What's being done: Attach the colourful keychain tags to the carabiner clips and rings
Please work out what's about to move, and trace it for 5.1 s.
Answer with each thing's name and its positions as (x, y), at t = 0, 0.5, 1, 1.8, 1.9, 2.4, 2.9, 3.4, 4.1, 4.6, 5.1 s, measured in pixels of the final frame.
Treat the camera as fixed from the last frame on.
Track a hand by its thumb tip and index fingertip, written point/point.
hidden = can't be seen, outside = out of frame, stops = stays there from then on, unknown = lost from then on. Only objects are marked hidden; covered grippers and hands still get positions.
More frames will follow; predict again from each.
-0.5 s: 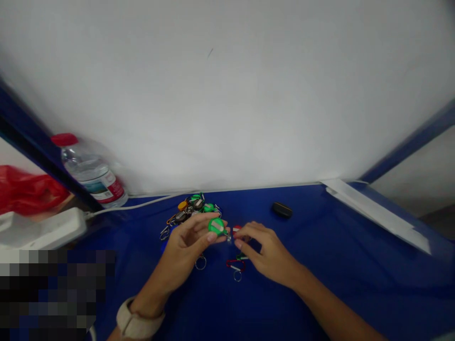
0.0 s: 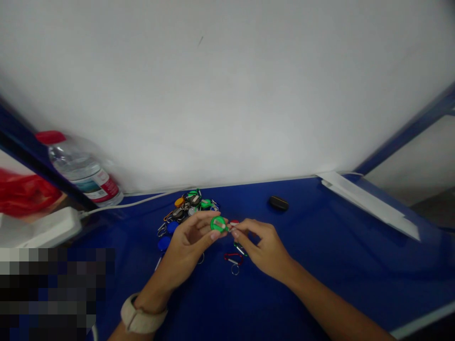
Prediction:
green retractable key reel: (219, 224) (222, 239) (217, 244) (218, 243) (217, 243) (209, 240) (211, 242) (222, 254) (216, 238) (216, 240) hidden
silver split key ring: (231, 228) hidden hidden (230, 236) (230, 237) (228, 240) hidden hidden hidden (231, 235) hidden
left hand: (221, 230)/(221, 217) (234, 243)/(234, 236) (233, 241)/(231, 246) (233, 239)/(231, 246) (231, 238)/(230, 244) (229, 235)/(223, 246) (226, 239)/(224, 246) (228, 257)/(231, 264) (225, 239)/(228, 242) (226, 240)/(235, 240) (226, 247)/(236, 246)
right hand: (232, 231)/(232, 239) (234, 228)/(232, 227) (236, 233)/(239, 244) (231, 232)/(230, 239) (229, 229)/(232, 244) (237, 238)/(234, 249) (232, 236)/(230, 239) (232, 242)/(233, 252) (231, 233)/(235, 247) (232, 231)/(233, 240) (232, 231)/(229, 230)

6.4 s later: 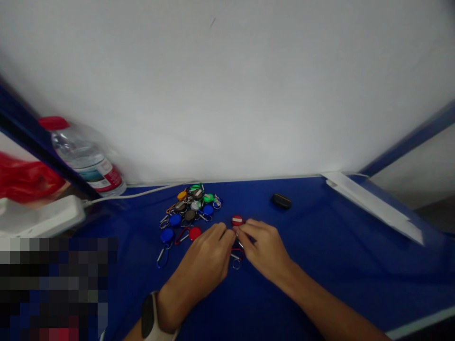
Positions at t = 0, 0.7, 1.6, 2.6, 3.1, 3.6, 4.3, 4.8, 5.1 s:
blue retractable key reel: (208, 210) (208, 210) (211, 212) (262, 206) (239, 224) (244, 218) (232, 243) (252, 239) hidden
left hand: (226, 244)/(234, 247) (226, 249)/(232, 254) (205, 222)/(207, 222) (227, 250)/(229, 254) (238, 245)/(232, 233) (228, 232)/(232, 233) (223, 230)/(228, 233) (224, 224)/(232, 238) (232, 234)/(228, 255)
right hand: (237, 227)/(239, 241) (243, 215)/(250, 237) (235, 235)/(233, 243) (268, 206)/(256, 196) (242, 227)/(233, 216) (248, 220)/(240, 209) (237, 252)/(227, 229) (236, 239)/(231, 233) (243, 229)/(240, 234)

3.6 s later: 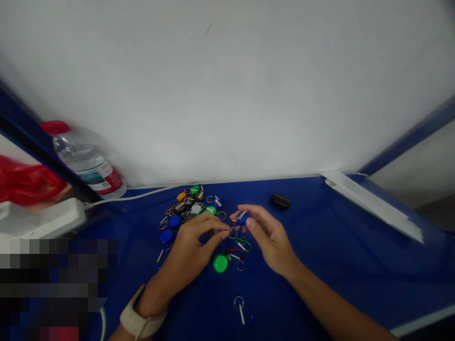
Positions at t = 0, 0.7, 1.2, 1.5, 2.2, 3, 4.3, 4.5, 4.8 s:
blue retractable key reel: (242, 218) (231, 242) (249, 238) hidden hidden hidden hidden hidden hidden
green retractable key reel: (211, 210) (211, 210) (211, 210) (211, 210) (211, 210) (215, 221) (222, 229) (225, 230) (233, 223)
left hand: (227, 232)/(230, 233) (222, 230)/(227, 233) (222, 224)/(231, 238) (230, 234)/(227, 255) (220, 229)/(221, 233) (213, 224)/(219, 214) (224, 237)/(230, 218) (227, 236)/(233, 221) (222, 231)/(226, 217)
right hand: (246, 219)/(238, 209) (236, 252)/(225, 229) (234, 239)/(230, 232) (242, 228)/(239, 234) (232, 245)/(229, 252) (226, 234)/(220, 231) (231, 236)/(224, 229) (234, 229)/(231, 228) (242, 216)/(240, 222)

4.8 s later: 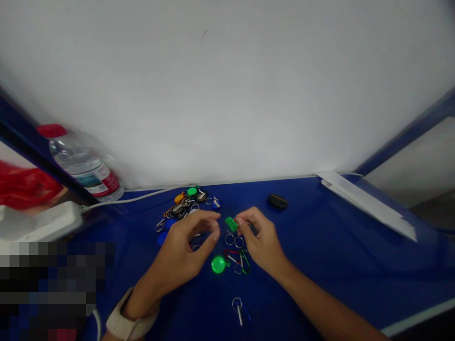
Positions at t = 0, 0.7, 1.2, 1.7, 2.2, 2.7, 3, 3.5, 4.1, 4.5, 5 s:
green retractable key reel: (231, 224) (218, 224) (215, 228) (212, 227) (220, 239) (216, 234) stops
blue retractable key reel: (216, 204) (216, 204) (216, 204) (216, 204) (216, 204) (216, 204) (216, 204) (216, 198) (218, 222) (195, 209) (215, 221)
blue carabiner with ring: hidden hidden hidden hidden hidden hidden hidden hidden (233, 214) (235, 240) hidden
left hand: (220, 232)/(224, 218) (223, 230)/(226, 218) (225, 230)/(225, 227) (223, 226)/(222, 229) (230, 236)/(229, 247) (227, 246)/(231, 248) (223, 245)/(230, 243) (211, 226)/(214, 225) (225, 231)/(225, 212) (199, 212)/(201, 196) (222, 225)/(223, 212)
right hand: (239, 217)/(238, 223) (252, 209)/(252, 216) (230, 237)/(227, 224) (234, 232)/(232, 237) (234, 229)/(231, 229) (236, 223)/(239, 234) (239, 231)/(230, 228) (222, 195)/(222, 199) (239, 212)/(237, 222) (238, 227)/(246, 238) (229, 228)/(227, 234)

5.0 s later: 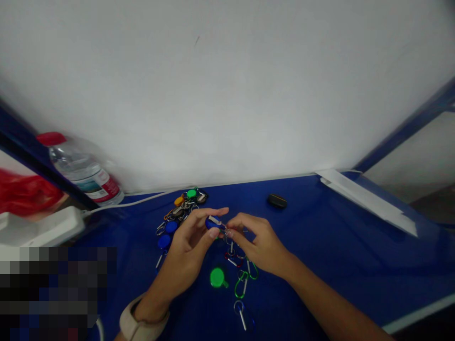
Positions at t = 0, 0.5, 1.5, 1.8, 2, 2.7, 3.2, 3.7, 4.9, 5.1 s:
blue retractable key reel: (213, 224) (217, 232) (215, 241) (222, 255) (219, 247) stops
white retractable key reel: (194, 216) (194, 216) (194, 216) (194, 216) (200, 219) (225, 230) (231, 234) (238, 237) hidden hidden
left hand: (220, 227)/(222, 214) (226, 233)/(228, 224) (224, 235)/(227, 240) (232, 256)/(237, 256) (209, 228)/(215, 222) (223, 237)/(228, 226) (224, 238)/(230, 232) (217, 233)/(222, 237) (225, 237)/(221, 245) (225, 247)/(224, 239)
right hand: (228, 230)/(226, 236) (236, 218)/(232, 219) (229, 219)/(235, 242) (236, 223)/(245, 239) (242, 237)/(239, 240) (224, 211)/(222, 228) (224, 218)/(221, 239) (220, 240)/(218, 234) (226, 234)/(228, 250) (226, 234)/(223, 247)

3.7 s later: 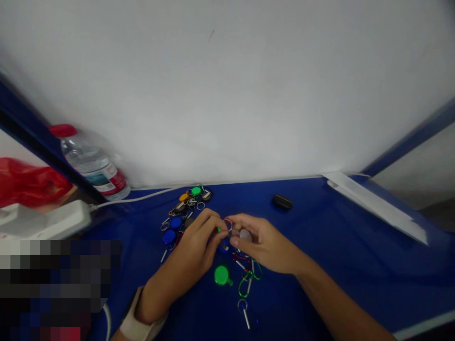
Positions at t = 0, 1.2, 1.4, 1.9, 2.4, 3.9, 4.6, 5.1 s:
silver carabiner clip: hidden hidden hidden hidden hidden (243, 240) (232, 231) (209, 223)
left hand: (223, 231)/(228, 235) (231, 235)/(226, 243) (231, 245)/(230, 238) (227, 236)/(231, 241) (237, 249)/(236, 251) (251, 242)/(245, 256) (239, 233)/(235, 245) (212, 219)/(216, 232)
right hand: (226, 238)/(224, 232) (232, 232)/(233, 248) (232, 232)/(229, 245) (233, 232)/(228, 242) (234, 226)/(238, 244) (256, 215)/(241, 225) (246, 221)/(230, 229) (227, 237)/(234, 244)

